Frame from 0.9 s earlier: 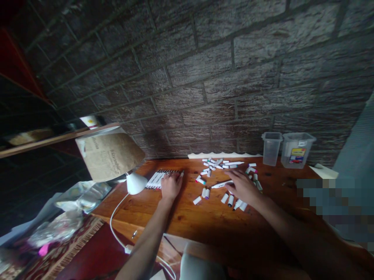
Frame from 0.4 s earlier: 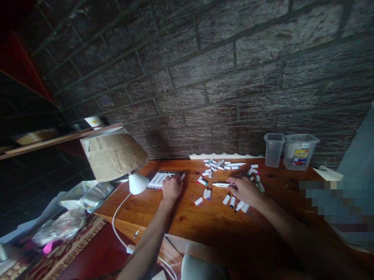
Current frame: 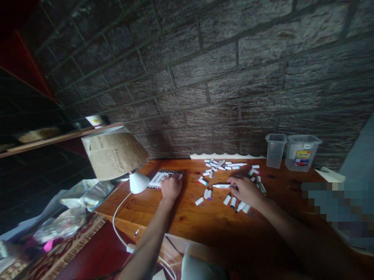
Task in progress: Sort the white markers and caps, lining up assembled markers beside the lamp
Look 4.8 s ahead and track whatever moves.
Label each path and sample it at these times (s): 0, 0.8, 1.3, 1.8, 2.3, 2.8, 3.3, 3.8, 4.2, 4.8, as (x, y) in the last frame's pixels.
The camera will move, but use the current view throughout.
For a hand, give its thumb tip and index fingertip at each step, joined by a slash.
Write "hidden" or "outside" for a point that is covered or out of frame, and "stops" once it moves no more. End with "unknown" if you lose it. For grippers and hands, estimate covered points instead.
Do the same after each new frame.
right hand: (232, 185)/(228, 183) (229, 187)/(224, 183) (229, 189)/(223, 186) (229, 190)/(224, 190) stops

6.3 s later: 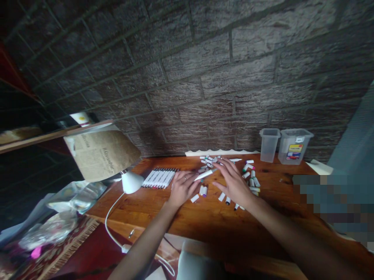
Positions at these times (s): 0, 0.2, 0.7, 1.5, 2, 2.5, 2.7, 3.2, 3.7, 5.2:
white marker: (204, 175) (189, 170) (184, 179) (181, 177) (179, 176) (178, 177) (178, 177) (177, 176) hidden (177, 175)
white marker: hidden (238, 204) (238, 204) (238, 204) (238, 204) (238, 204) (238, 204) (238, 204) (238, 204) (217, 176)
left hand: (198, 183)/(199, 177) (187, 175)/(187, 172) (182, 178)/(180, 180) (179, 182)/(181, 180) (176, 180)/(175, 177) (175, 180)/(174, 176) (175, 182)/(175, 176) (176, 180)/(175, 176) (180, 176)/(179, 174) (191, 178)/(191, 185)
right hand: (217, 181)/(213, 166) (224, 176)/(223, 160) (223, 178)/(221, 170) (222, 179)/(222, 177) (223, 180)/(222, 180) (223, 181)/(222, 180) (226, 180)/(225, 178) (238, 172)/(237, 165) (244, 180)/(239, 182) (222, 184)/(218, 180)

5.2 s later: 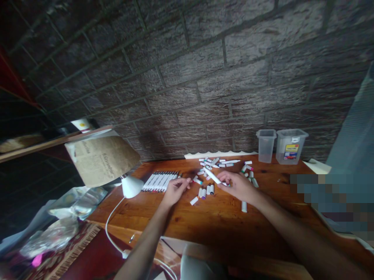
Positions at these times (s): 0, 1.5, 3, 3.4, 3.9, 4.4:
white marker: (213, 177) (192, 177) (189, 179) (187, 179) (187, 179) (182, 178)
left hand: (189, 180)/(191, 187) (188, 176)/(189, 175) (190, 182)/(189, 187) (187, 183)/(187, 184) (185, 183)/(185, 180) (178, 184)/(180, 175)
right hand: (221, 184)/(217, 180) (214, 187)/(209, 188) (214, 197)/(212, 200) stops

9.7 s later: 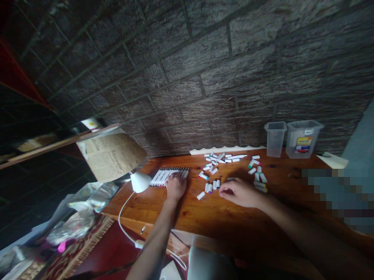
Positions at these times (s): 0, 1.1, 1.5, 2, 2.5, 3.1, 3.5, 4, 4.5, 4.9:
left hand: (185, 178)/(182, 174) (184, 176)/(181, 172) (184, 177)/(183, 174) (185, 177)/(183, 175) (184, 175)/(184, 174) (187, 175)/(188, 175) (188, 175)/(189, 175) (189, 174)/(190, 175) (190, 174)/(192, 176) (195, 175)/(198, 177)
right hand: (221, 194)/(221, 196) (221, 194)/(221, 195) (222, 194)/(221, 195) (222, 194)/(221, 195) (222, 193)/(221, 195) (221, 192)/(221, 195) (222, 192)/(221, 195) (228, 175)/(224, 177) (218, 158)/(214, 159) (229, 156)/(229, 153)

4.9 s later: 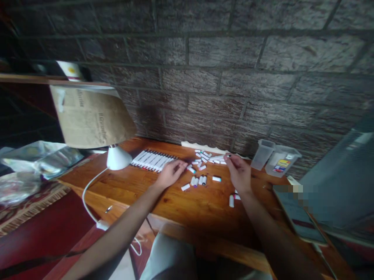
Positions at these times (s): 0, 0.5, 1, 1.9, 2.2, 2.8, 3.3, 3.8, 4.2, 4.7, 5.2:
white marker: (217, 158) (212, 158) (199, 162) (177, 163) (176, 164) (177, 164) (177, 165) hidden hidden hidden hidden
white marker: (205, 156) (205, 156) (205, 156) (205, 156) (205, 156) (204, 159) (207, 165) (205, 164) (196, 162) (189, 167) (181, 168)
left hand: (187, 168)/(187, 170) (201, 157)/(203, 161) (194, 157)/(194, 163) (177, 167)/(173, 166) (175, 166)/(173, 161) (174, 167)/(175, 163) (175, 167)/(175, 165) (183, 165)/(183, 163) (191, 169)/(192, 158) (193, 170)/(195, 165) (186, 168)/(186, 163)
right hand: (225, 159)/(224, 156) (217, 167)/(214, 161) (217, 167)/(214, 166) (215, 168)/(212, 174) (215, 170)/(211, 174) (211, 166)/(209, 164) (217, 166)/(216, 169) (213, 167)/(210, 164) (206, 166)/(201, 164) (195, 176)/(192, 173) (212, 168)/(208, 169)

